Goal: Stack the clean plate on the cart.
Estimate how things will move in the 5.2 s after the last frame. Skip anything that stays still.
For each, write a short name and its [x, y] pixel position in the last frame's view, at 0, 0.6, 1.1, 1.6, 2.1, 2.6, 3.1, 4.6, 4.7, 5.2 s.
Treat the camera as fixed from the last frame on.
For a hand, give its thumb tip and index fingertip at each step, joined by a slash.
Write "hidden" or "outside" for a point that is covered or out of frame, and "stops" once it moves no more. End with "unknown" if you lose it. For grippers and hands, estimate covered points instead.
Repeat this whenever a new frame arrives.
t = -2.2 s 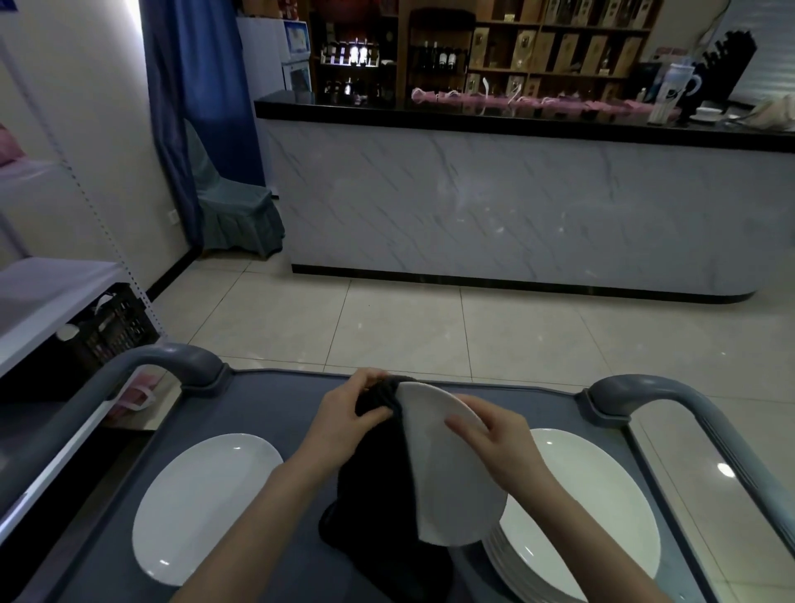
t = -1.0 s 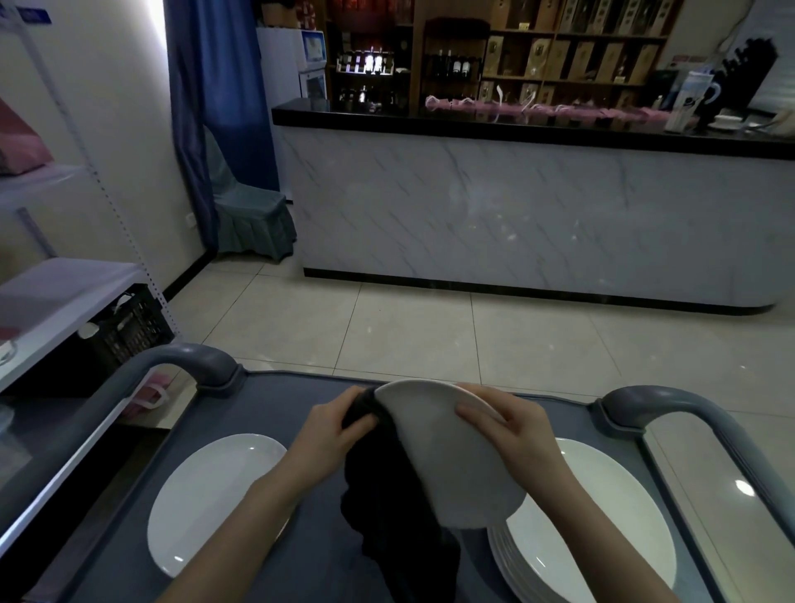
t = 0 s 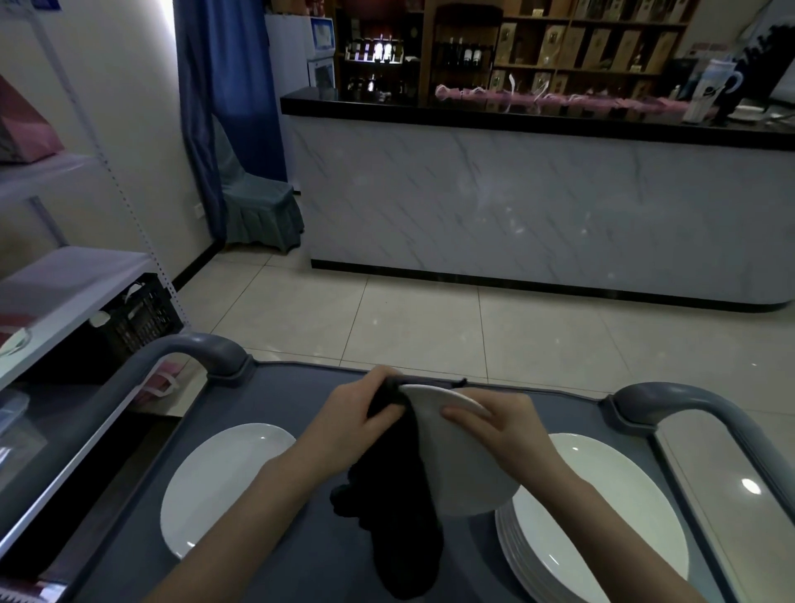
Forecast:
white round plate: [455, 451] [451, 440] [454, 453] [444, 453] [440, 441] [445, 440] [435, 443] [432, 423] [434, 424] [440, 441]
dark wiping cloth: [393, 487] [396, 492] [394, 486] [377, 478] [386, 486] [384, 488] [386, 486] [367, 483] [367, 482] [380, 498]
left hand: [401, 405]/[407, 388] [388, 411]/[385, 401] [396, 412]/[402, 393] [411, 413]/[400, 401] [387, 417]/[384, 400] [383, 413]/[382, 402] [389, 431]/[394, 417] [369, 415]/[371, 403] [372, 413]/[374, 398] [380, 407]/[383, 391]
right hand: [445, 410]/[440, 410] [480, 399]/[476, 398] [462, 412]/[457, 412] [426, 414]/[432, 410] [450, 416]/[446, 415] [471, 410]/[476, 421] [451, 436]/[445, 425] [461, 394]/[464, 407] [460, 391]/[464, 393] [470, 404]/[502, 438]

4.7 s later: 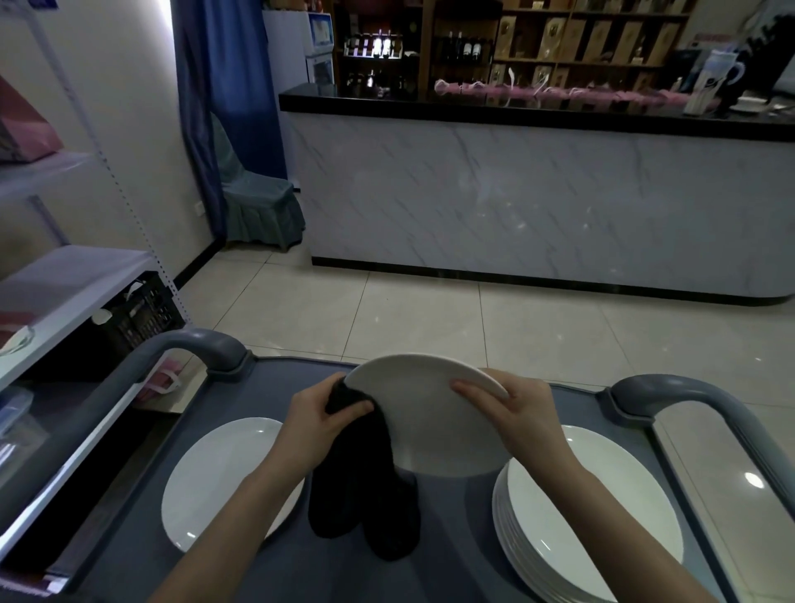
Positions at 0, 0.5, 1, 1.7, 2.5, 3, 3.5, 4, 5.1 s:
white round plate: [429, 415] [435, 432] [442, 466] [443, 451] [426, 427] [437, 447] [439, 446] [420, 434] [427, 450]
dark wiping cloth: [363, 472] [375, 488] [382, 496] [380, 482] [375, 485] [366, 478] [370, 475] [372, 496] [330, 472]
left hand: [367, 405]/[369, 390] [375, 399]/[378, 383] [410, 437]/[403, 423] [397, 409]/[397, 393] [365, 387]/[368, 380] [389, 389]/[389, 380] [393, 392]/[387, 373] [362, 400]/[362, 394] [389, 382]/[389, 370]
right hand: [454, 382]/[458, 384] [463, 395]/[496, 428] [426, 431]/[424, 423] [447, 409]/[443, 413] [469, 390]/[487, 423] [451, 379]/[467, 408] [449, 371]/[473, 400] [465, 384]/[460, 356] [432, 403]/[423, 391]

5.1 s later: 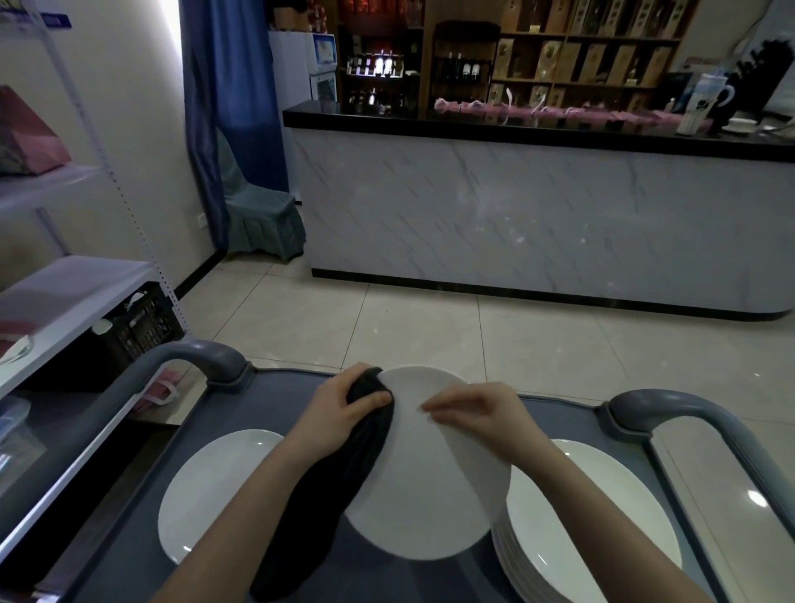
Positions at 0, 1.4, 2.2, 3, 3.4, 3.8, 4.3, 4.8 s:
white round plate: [426, 463] [427, 432] [431, 450] [435, 459] [421, 408] [398, 413] [412, 411] [434, 414]
dark wiping cloth: [329, 485] [353, 481] [348, 482] [358, 487] [399, 505] [384, 506] [377, 483] [383, 438]
left hand: [388, 395]/[388, 383] [369, 393]/[367, 386] [380, 398]/[378, 386] [383, 405]/[379, 398] [370, 417]/[361, 414] [341, 411]/[340, 419] [345, 394]/[355, 410] [366, 380]/[358, 363]
right hand: [431, 416]/[422, 403] [460, 390]/[465, 349] [465, 388]/[460, 364] [443, 394]/[445, 387] [483, 393]/[474, 397] [438, 458]/[441, 402] [458, 475]/[415, 444] [452, 434]/[444, 434]

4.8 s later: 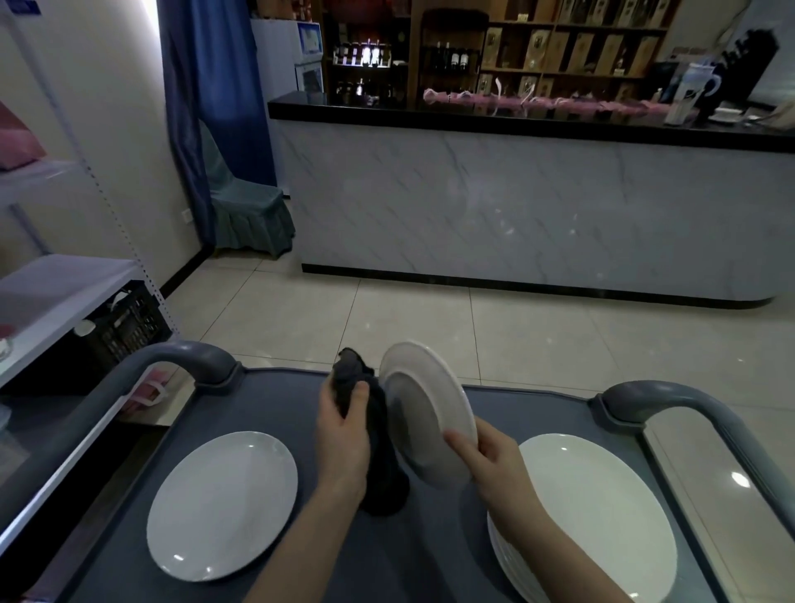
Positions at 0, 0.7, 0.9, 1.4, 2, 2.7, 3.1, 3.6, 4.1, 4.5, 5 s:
white round plate: [429, 413] [435, 414] [437, 409] [436, 425] [447, 420] [465, 430] [474, 447] [377, 433] [240, 470] [218, 492] [222, 499]
dark wiping cloth: [378, 441] [404, 418] [390, 425] [397, 465] [415, 462] [435, 474] [408, 518] [383, 521] stops
left hand: [359, 380]/[350, 363] [420, 397]/[424, 353] [398, 406]/[400, 366] [426, 383]/[432, 345] [459, 422]/[465, 378] [475, 445]/[476, 402] [415, 435]/[412, 401] [292, 406]/[322, 419] [181, 485]/[187, 468] [155, 509]/[151, 482] [154, 511]/[164, 484]
right hand: [447, 433]/[439, 433] [462, 415]/[443, 407] [470, 413]/[452, 405] [465, 425]/[446, 417] [483, 421]/[466, 410] [498, 428]/[480, 422] [496, 448]/[485, 446] [411, 477]/[394, 451] [249, 529]/[250, 454] [278, 500]/[274, 475] [280, 512]/[276, 488]

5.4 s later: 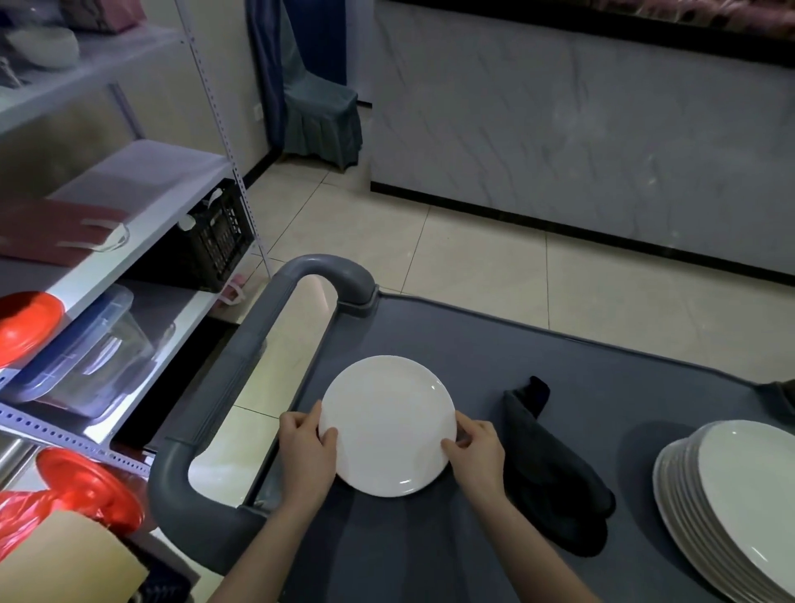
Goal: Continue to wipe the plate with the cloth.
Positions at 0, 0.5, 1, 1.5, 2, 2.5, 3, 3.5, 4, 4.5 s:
dark wiping cloth: [554, 469] [554, 469] [554, 469] [554, 469] [554, 469] [554, 469] [549, 485] [664, 443] [599, 431] [605, 446]
white round plate: [764, 500] [764, 500] [744, 498] [728, 493] [704, 457] [556, 399] [462, 389] [518, 393] [580, 414] [569, 403]
left hand: [328, 430]/[324, 402] [543, 408]/[551, 400] [750, 500]/[728, 462] [718, 515]/[709, 475] [695, 482]/[674, 431] [534, 427]/[527, 375] [433, 408]/[420, 361] [499, 398]/[491, 356] [545, 391]/[556, 360] [542, 391]/[552, 357]
right hand: [449, 445]/[441, 417] [631, 450]/[623, 432] outside outside outside [655, 448]/[662, 413] [560, 479]/[545, 434] [674, 403]/[671, 403] [580, 438]/[557, 396] [610, 480]/[581, 433]

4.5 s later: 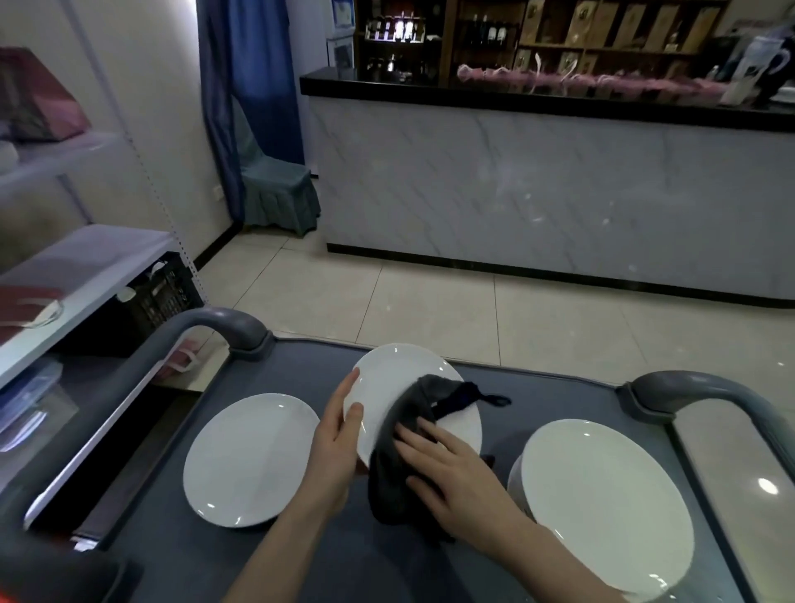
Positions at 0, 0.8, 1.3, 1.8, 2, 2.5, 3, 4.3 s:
dark wiping cloth: [416, 448] [411, 439] [398, 422] [445, 419] [474, 421] [440, 415] [456, 433] [447, 478]
white round plate: [411, 416] [396, 424] [406, 426] [412, 437] [410, 437] [435, 429] [428, 443] [436, 435]
left hand: [356, 402]/[358, 370] [339, 405]/[338, 373] [354, 403]/[354, 369] [353, 412]/[351, 377] [354, 411]/[352, 373] [384, 393]/[388, 358] [377, 403]/[382, 370] [392, 401]/[406, 367]
right hand: [410, 476]/[393, 438] [425, 481]/[406, 442] [392, 469]/[378, 423] [453, 413]/[450, 380] [484, 388]/[475, 375] [418, 420]/[430, 428] [434, 418]/[435, 377] [428, 422]/[423, 405]

